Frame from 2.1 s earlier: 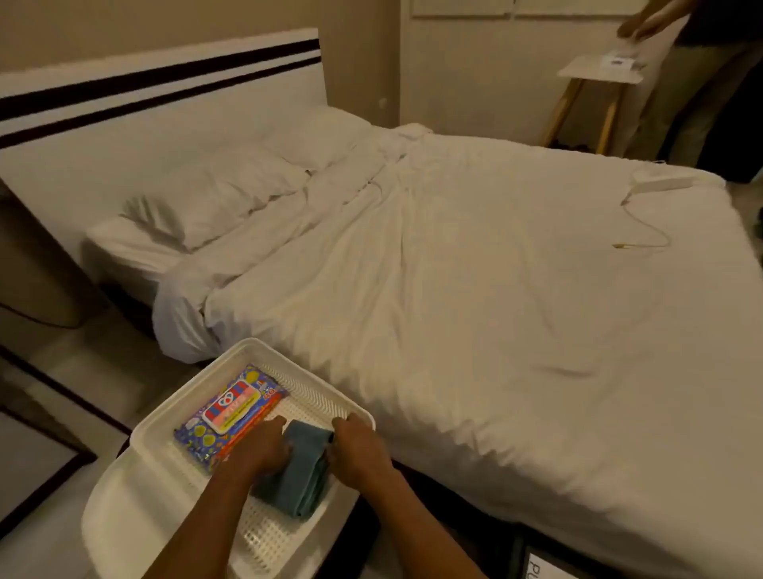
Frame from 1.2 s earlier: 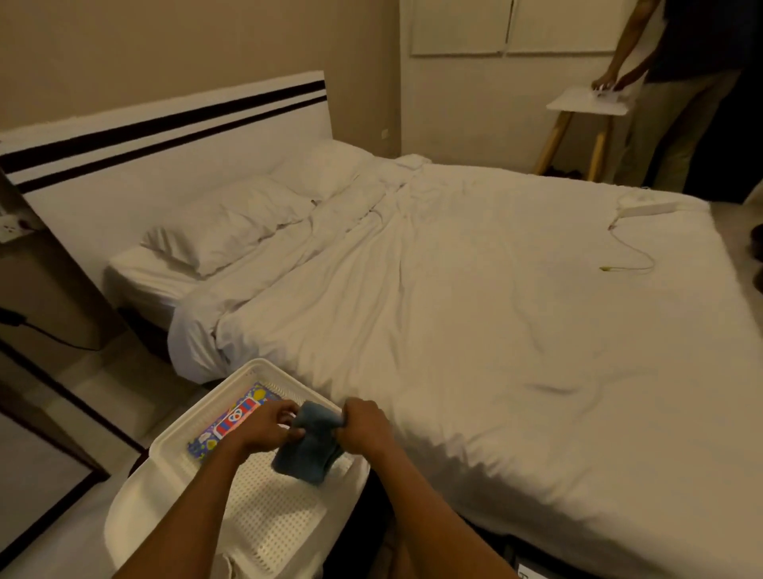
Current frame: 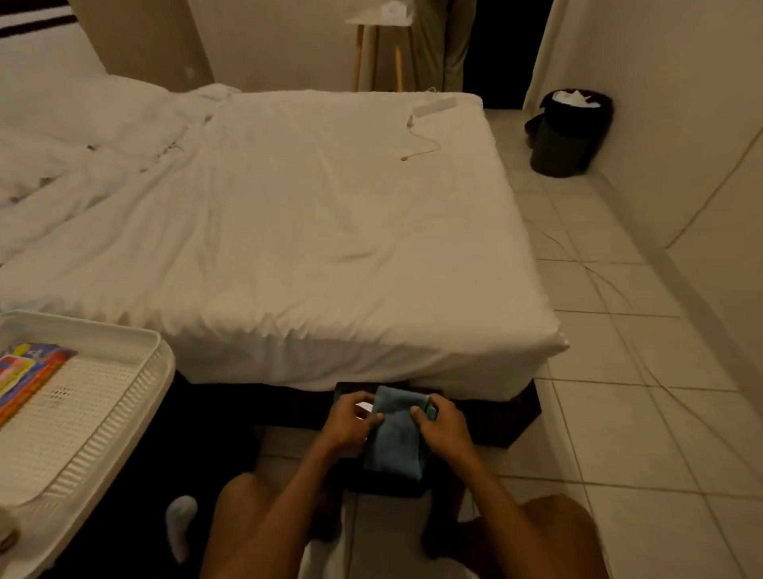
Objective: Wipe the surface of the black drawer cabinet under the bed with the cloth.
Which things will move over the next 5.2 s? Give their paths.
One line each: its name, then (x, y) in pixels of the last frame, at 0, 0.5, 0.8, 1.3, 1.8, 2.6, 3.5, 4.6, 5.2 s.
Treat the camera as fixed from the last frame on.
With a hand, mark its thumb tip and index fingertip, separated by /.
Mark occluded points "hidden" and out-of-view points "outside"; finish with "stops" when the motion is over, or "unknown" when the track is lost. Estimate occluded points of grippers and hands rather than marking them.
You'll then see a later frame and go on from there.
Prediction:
blue cloth: (398, 432) (424, 423) (430, 421) (429, 408) (429, 415) (434, 425) (432, 422) (436, 444) (437, 433)
black box with PUSH lids: (384, 436) (384, 436) (384, 436) (384, 436) (384, 436) (406, 446) (402, 438) (403, 457) (398, 453)
left hand: (378, 421)/(378, 411) (404, 410)/(402, 400) (383, 411)/(378, 390) (382, 417)/(371, 386) (383, 420)/(374, 386) (391, 429)/(378, 394) (391, 426)/(377, 393) (390, 450)/(377, 414) (390, 453)/(377, 415)
right hand: (413, 410)/(419, 410) (438, 401)/(442, 403) (444, 401)/(450, 392) (410, 405)/(439, 385) (415, 420)/(440, 392) (418, 436)/(445, 405) (415, 432)/(441, 400) (423, 453)/(446, 419) (422, 441)/(445, 408)

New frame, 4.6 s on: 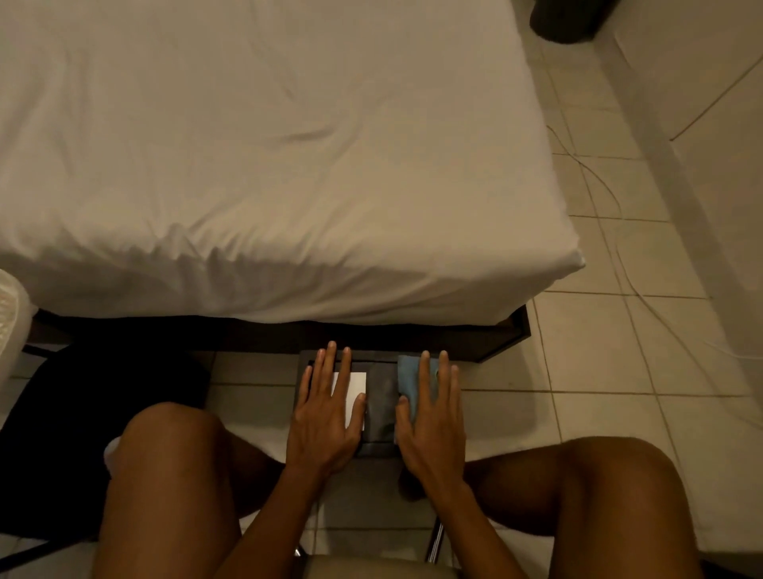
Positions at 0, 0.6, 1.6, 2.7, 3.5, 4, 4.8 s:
blue cloth: (417, 387) (418, 373) (411, 399) (405, 407) (402, 395) (403, 388) (396, 379)
right hand: (401, 398)/(430, 357) (400, 384)/(429, 343) (390, 411)/(408, 366) (387, 419)/(400, 380) (389, 400)/(397, 367) (385, 398)/(388, 366) (385, 380)/(386, 352)

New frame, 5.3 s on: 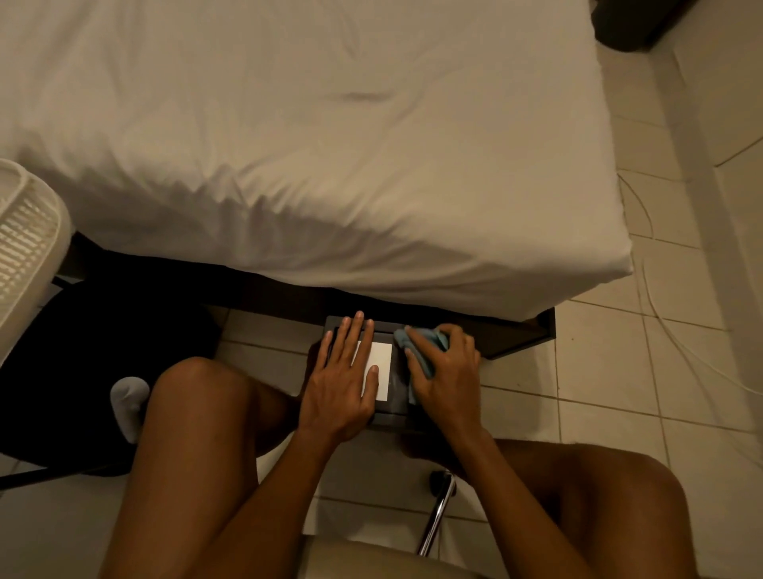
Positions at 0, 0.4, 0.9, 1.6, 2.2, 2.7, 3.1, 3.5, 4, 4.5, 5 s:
blue cloth: (421, 357) (420, 396) (413, 405) (414, 408) (408, 437) (427, 411) (420, 404) (411, 402) (410, 404) (413, 421) (415, 370)
right hand: (409, 355)/(413, 328) (407, 409)/(409, 375) (399, 414)/(404, 379) (401, 409)/(411, 378) (395, 440)/(403, 404) (416, 405)/(430, 376) (410, 398)/(423, 367) (401, 397)/(408, 369) (400, 399)/(406, 371) (401, 424)/(402, 392) (404, 366)/(410, 338)

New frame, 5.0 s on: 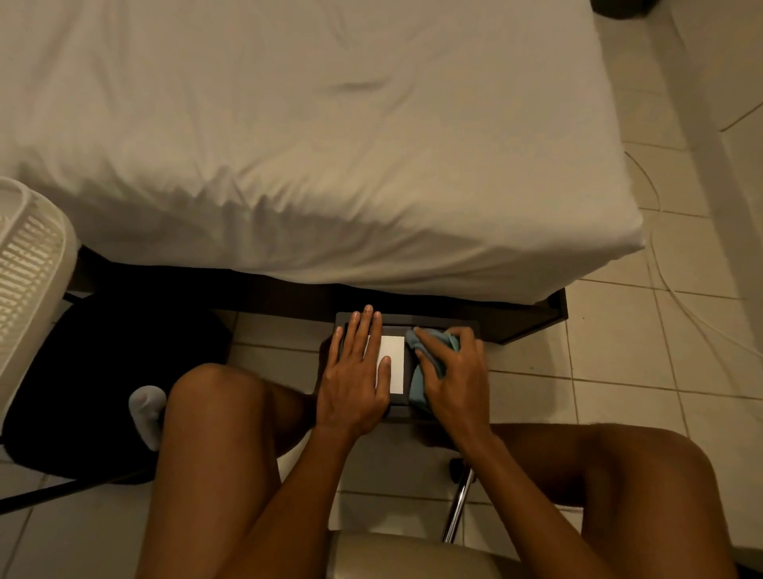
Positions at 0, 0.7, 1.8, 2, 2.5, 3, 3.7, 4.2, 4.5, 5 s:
blue cloth: (429, 359) (455, 354) (469, 358) (465, 383) (475, 401) (473, 371) (432, 335) (422, 331) (422, 333) (418, 353)
left hand: (386, 357)/(372, 314) (385, 359)/(373, 315) (385, 358)/(373, 314) (386, 358)/(373, 315) (384, 359)/(372, 315) (386, 359)/(374, 315) (367, 357)/(348, 318) (358, 357)/(338, 320) stops
right hand: (418, 357)/(422, 328) (449, 351)/(458, 319) (461, 351)/(474, 327) (457, 379)/(472, 354) (474, 389)/(489, 367) (465, 365)/(478, 340) (419, 328)/(418, 303) (412, 331)/(412, 303) (410, 336)/(409, 307) (400, 363)/(397, 332)

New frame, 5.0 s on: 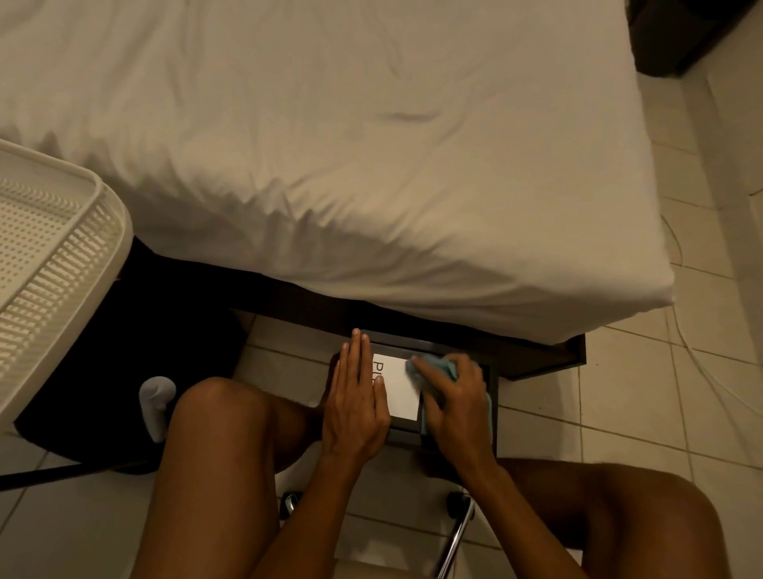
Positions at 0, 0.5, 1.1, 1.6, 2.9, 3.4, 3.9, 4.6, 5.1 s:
blue cloth: (439, 380) (435, 397) (437, 363) (432, 365) (403, 344) (403, 352) (400, 381) (400, 385) (396, 378)
left hand: (378, 376)/(362, 338) (378, 374)/(364, 335) (368, 367)/(352, 333) (365, 371)/(348, 337) (359, 374)/(340, 341) (347, 383)/(331, 348) (343, 388)/(345, 361) (350, 365)/(369, 339) (342, 354)/(372, 326)
right hand: (419, 387)/(419, 356) (418, 406)/(416, 377) (426, 365)/(426, 338) (405, 371)/(411, 339) (372, 357)/(362, 323) (373, 367)/(364, 332) (372, 397)/(356, 364) (366, 403)/(349, 372) (363, 388)/(346, 365)

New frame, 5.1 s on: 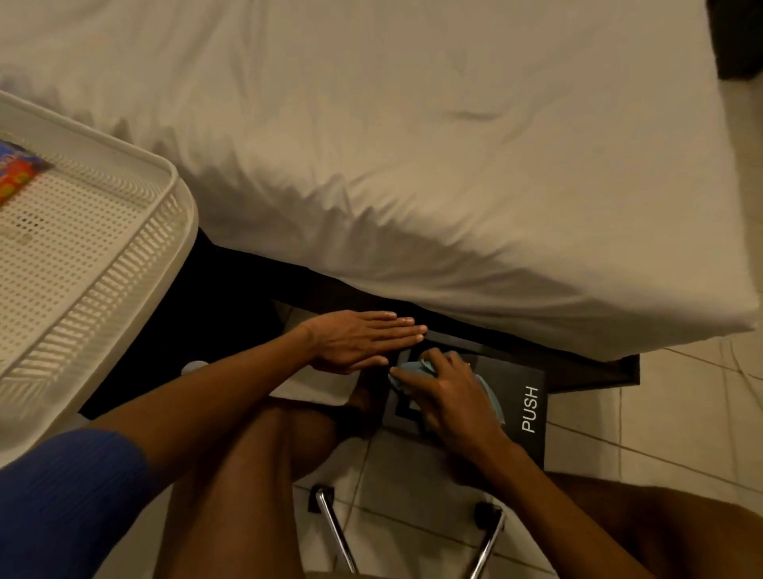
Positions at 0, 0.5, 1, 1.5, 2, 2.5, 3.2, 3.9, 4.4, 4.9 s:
blue cloth: (445, 387) (446, 411) (454, 419) (456, 421) (459, 419) (471, 410) (480, 379) (482, 367) (488, 402) (502, 383)
left hand: (390, 358)/(420, 332) (403, 373)/(431, 339) (408, 368)/(433, 333) (409, 368)/(435, 332) (410, 367)/(436, 332) (410, 362)/(433, 323) (411, 370)/(431, 326) (432, 370)/(426, 324) (429, 363)/(413, 326) (433, 365)/(415, 325)
right hand: (410, 394)/(394, 369) (398, 445)/(376, 417) (414, 463)/(393, 416) (416, 465)/(400, 419) (424, 460)/(406, 416) (461, 445)/(449, 398) (475, 372)/(479, 336) (462, 361)/(492, 327) (476, 403)/(506, 366) (494, 379)/(522, 345)

